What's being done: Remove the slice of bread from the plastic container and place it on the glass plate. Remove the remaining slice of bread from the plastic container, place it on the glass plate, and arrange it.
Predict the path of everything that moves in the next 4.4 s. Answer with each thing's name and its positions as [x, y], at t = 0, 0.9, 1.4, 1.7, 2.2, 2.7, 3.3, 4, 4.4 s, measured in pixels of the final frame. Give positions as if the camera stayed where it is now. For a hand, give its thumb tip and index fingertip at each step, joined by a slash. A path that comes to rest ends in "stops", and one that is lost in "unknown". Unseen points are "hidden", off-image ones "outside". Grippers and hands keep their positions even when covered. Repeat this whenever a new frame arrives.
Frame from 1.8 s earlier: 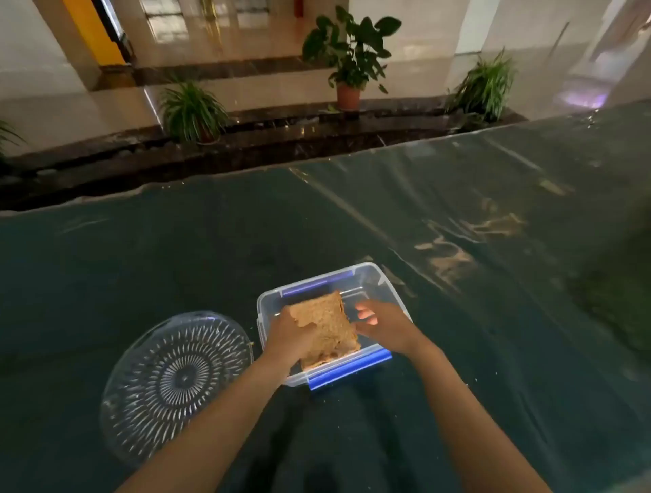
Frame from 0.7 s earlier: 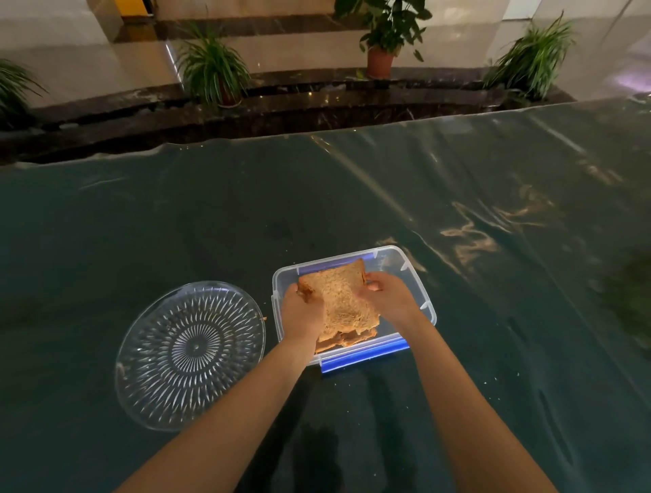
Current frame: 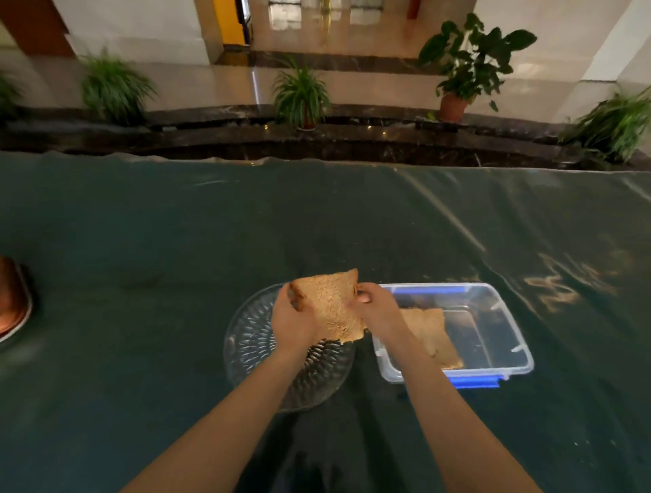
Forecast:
brown bread slices: [329, 305] [280, 308] [285, 310] stops
brown bread slices: [429, 337] [429, 337] [429, 337] [429, 337] [429, 337] [429, 339] [428, 339] [426, 306] [342, 302]
left hand: [305, 302]/[298, 286] [257, 318]/[252, 292] [279, 302]/[269, 272] [341, 288]/[338, 261] [434, 322]/[425, 301] [407, 322]/[384, 302] [407, 322]/[407, 325] [403, 289]/[404, 288] [324, 294]/[319, 289]
right hand: [345, 299]/[353, 289] [299, 304]/[307, 300] [307, 303]/[323, 273] [367, 294]/[383, 267] [440, 324]/[458, 304] [441, 328]/[442, 326] [440, 326]/[442, 330] [443, 294]/[445, 299] [355, 287]/[360, 284]

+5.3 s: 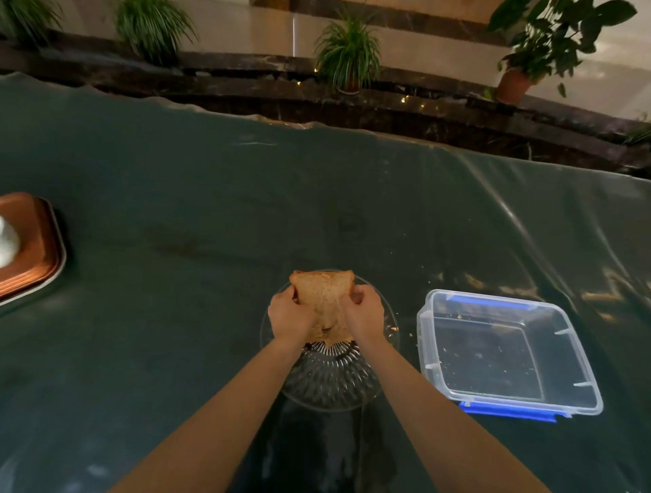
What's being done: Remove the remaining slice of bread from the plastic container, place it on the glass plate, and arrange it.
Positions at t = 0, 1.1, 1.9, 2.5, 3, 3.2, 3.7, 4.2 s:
brown bread slices: [324, 304] [326, 305] [331, 297] [332, 297] [329, 305] [330, 308] [328, 311] [326, 319]
left hand: [299, 306]/[310, 294] [320, 299]/[304, 284] [319, 291]/[316, 277] [314, 297]/[311, 289] [313, 306]/[314, 299] [314, 309]/[308, 302] [310, 309]/[300, 293] [307, 317]/[296, 299]
right hand: [345, 296]/[348, 294] [325, 297]/[350, 287] [334, 290]/[356, 280] [340, 293]/[351, 286] [338, 304]/[348, 302] [338, 306]/[347, 304] [339, 313]/[355, 299] [339, 321]/[354, 309]

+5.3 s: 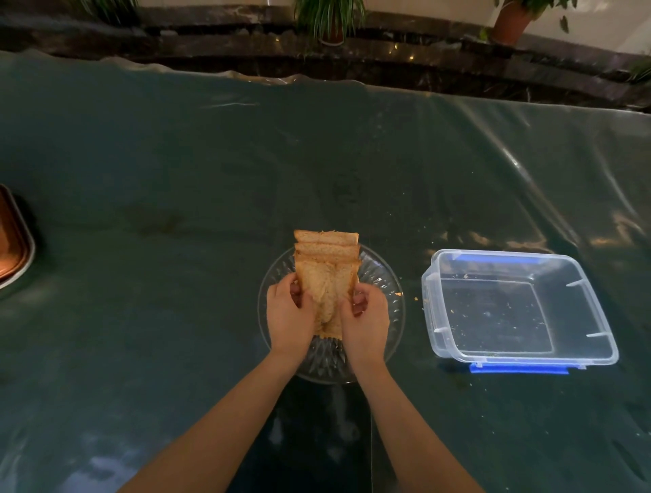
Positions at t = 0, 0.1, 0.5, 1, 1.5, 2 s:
left hand: [306, 291]/[301, 274] [304, 293]/[297, 275] [300, 298]/[291, 278] [300, 300]/[291, 283] [302, 304]/[294, 286] [303, 304]/[284, 285]
right hand: [344, 298]/[352, 287] [345, 300]/[353, 288] [348, 306]/[356, 295] [348, 305]/[356, 297] [351, 306]/[355, 298] [347, 309]/[362, 304]

